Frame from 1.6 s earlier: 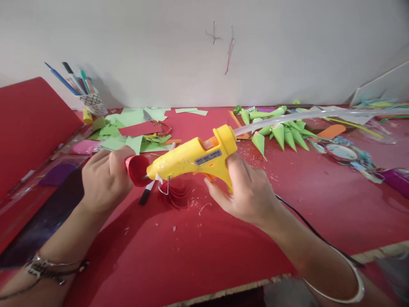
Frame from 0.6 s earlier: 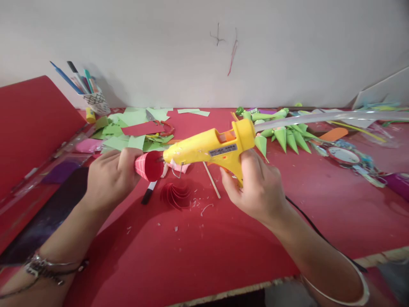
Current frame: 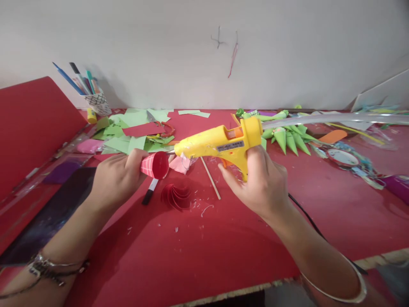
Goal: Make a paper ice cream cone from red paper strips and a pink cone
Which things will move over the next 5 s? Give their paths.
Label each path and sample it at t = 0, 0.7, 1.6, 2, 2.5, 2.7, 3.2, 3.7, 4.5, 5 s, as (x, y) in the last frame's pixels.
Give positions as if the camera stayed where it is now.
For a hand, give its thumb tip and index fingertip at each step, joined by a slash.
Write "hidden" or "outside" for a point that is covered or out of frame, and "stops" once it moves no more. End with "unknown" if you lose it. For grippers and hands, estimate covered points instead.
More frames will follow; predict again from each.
yellow hot glue gun: (224, 142) (241, 140) (241, 153) stops
pink-red paper cone with white grid: (153, 165) (152, 157) (153, 156) (151, 153) (149, 151) (150, 152) (152, 152) (161, 157) (165, 160) (167, 160)
swirl of red paper strips: (178, 196) (178, 196) (178, 196) (178, 196) (178, 196) (178, 196) (186, 196) (194, 187) (197, 179) (197, 177)
left hand: (143, 162)/(143, 160) (145, 161)/(139, 159) (149, 164)/(145, 162) (151, 162)/(145, 162) (149, 162)/(145, 161) (149, 163)/(146, 163) (153, 164)/(148, 165) (161, 168)/(155, 168) (165, 170)/(160, 171) (166, 170)/(162, 170)
right hand: (224, 164)/(236, 148) (241, 158)/(253, 146) (246, 171)/(239, 157) (260, 183)/(266, 184) (196, 236)/(167, 189) (171, 227)/(146, 190) (178, 208)/(168, 199) (186, 197)/(181, 184) (193, 182)/(192, 171) (195, 178)/(193, 168)

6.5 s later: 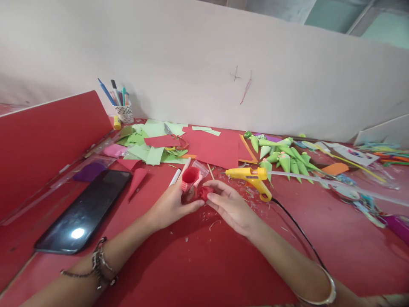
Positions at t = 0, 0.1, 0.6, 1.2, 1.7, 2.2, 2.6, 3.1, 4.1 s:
left hand: (203, 200)/(188, 202) (204, 200)/(190, 201) (204, 197)/(199, 195) (203, 194)/(203, 188) (203, 195)/(205, 187) (201, 192)/(199, 189) (202, 195)/(201, 189) (204, 195)/(201, 188) (205, 199)/(201, 193)
right hand: (209, 196)/(206, 185) (208, 196)/(205, 186) (206, 201)/(200, 189) (206, 200)/(199, 190) (207, 199)/(200, 188) (206, 203)/(198, 185) (207, 201)/(199, 188) (201, 205)/(198, 188) (203, 205)/(196, 193)

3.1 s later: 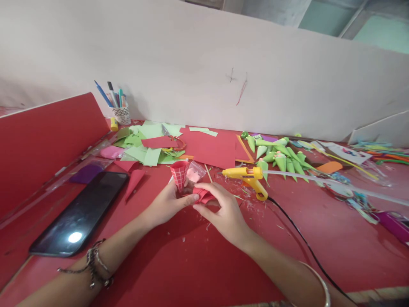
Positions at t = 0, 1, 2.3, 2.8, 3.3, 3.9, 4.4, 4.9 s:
pink-red paper cone with white grid: (179, 176) (181, 177) (193, 193) (193, 196) (192, 197) (191, 198) (191, 197) (191, 190)
swirl of red paper strips: (203, 195) (202, 200) (213, 188) (210, 194) (208, 194) (202, 198) (206, 197) (203, 190)
left hand: (200, 195)/(198, 188) (201, 199)/(197, 193) (188, 199)/(191, 202) (190, 201)/(193, 204) unknown
right hand: (197, 205)/(194, 188) (199, 205)/(192, 193) (214, 190)/(215, 182) (208, 195)/(206, 189) (210, 195)/(202, 185) (208, 198)/(205, 201) (208, 200)/(205, 192) (215, 192)/(211, 189)

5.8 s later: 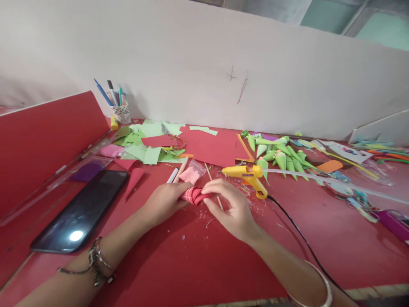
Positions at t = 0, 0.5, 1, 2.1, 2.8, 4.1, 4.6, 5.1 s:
pink-red paper cone with white grid: (189, 195) (191, 195) (190, 198) (185, 199) (188, 216) (210, 189) stops
swirl of red paper strips: (199, 196) (200, 196) (199, 198) (195, 193) (191, 210) (200, 179) (202, 176) (201, 176)
left hand: (192, 199)/(191, 197) (189, 198)/(191, 194) (190, 199)/(190, 197) (194, 207)/(192, 206) (202, 223)/(208, 206) (193, 193)/(196, 186) (194, 199)/(203, 182) (193, 203)/(206, 184)
right hand: (207, 199)/(203, 193) (211, 195)/(205, 192) (210, 196)/(202, 197) (209, 198)/(206, 184) (192, 223)/(187, 201) (204, 196)/(201, 186) (205, 193)/(200, 183) (204, 194)/(201, 182)

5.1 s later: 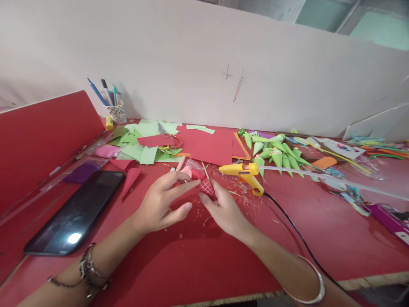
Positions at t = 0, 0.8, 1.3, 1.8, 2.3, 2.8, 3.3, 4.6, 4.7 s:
pink-red paper cone with white grid: (206, 186) (192, 202) (192, 202) (192, 202) (192, 202) (193, 205) (188, 198) (186, 196) (185, 196)
swirl of red paper strips: (197, 175) (178, 200) (178, 200) (178, 200) (178, 200) (181, 204) (194, 196) stops
left hand: (189, 202)/(202, 183) (147, 160)/(151, 150) (148, 160)/(158, 153) (156, 163)/(165, 159) (156, 163)/(167, 159) (159, 164)/(168, 161) (197, 223)/(202, 186) (193, 201)/(197, 198) (192, 200)/(197, 197)
right hand: (200, 192)/(198, 181) (194, 204)/(209, 163) (191, 223)/(190, 176) (186, 213)/(190, 173) (187, 213)/(185, 178) (185, 214)/(184, 181) (192, 212)/(204, 174) (200, 201)/(199, 200) (201, 200)/(199, 200)

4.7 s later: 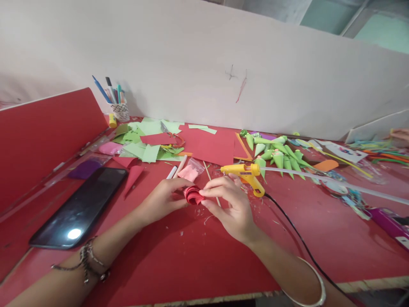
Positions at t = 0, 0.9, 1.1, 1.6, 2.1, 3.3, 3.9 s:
pink-red paper cone with white grid: (188, 194) (188, 193) (189, 193) (184, 189) (184, 196) (185, 196) (180, 193)
swirl of red paper strips: (195, 196) (197, 194) (198, 192) (198, 189) (197, 196) (198, 196) (194, 194)
left hand: (194, 199)/(199, 196) (194, 202)/(200, 190) (196, 204)/(198, 193) (191, 193)/(195, 181) (189, 180)/(190, 183) (185, 178)/(188, 190) (179, 169)/(180, 194)
right hand: (203, 199)/(201, 198) (207, 193)/(206, 195) (208, 191)/(207, 193) (210, 190)/(208, 191) (206, 197)/(204, 194) (204, 197)/(202, 192) (203, 199)/(203, 198)

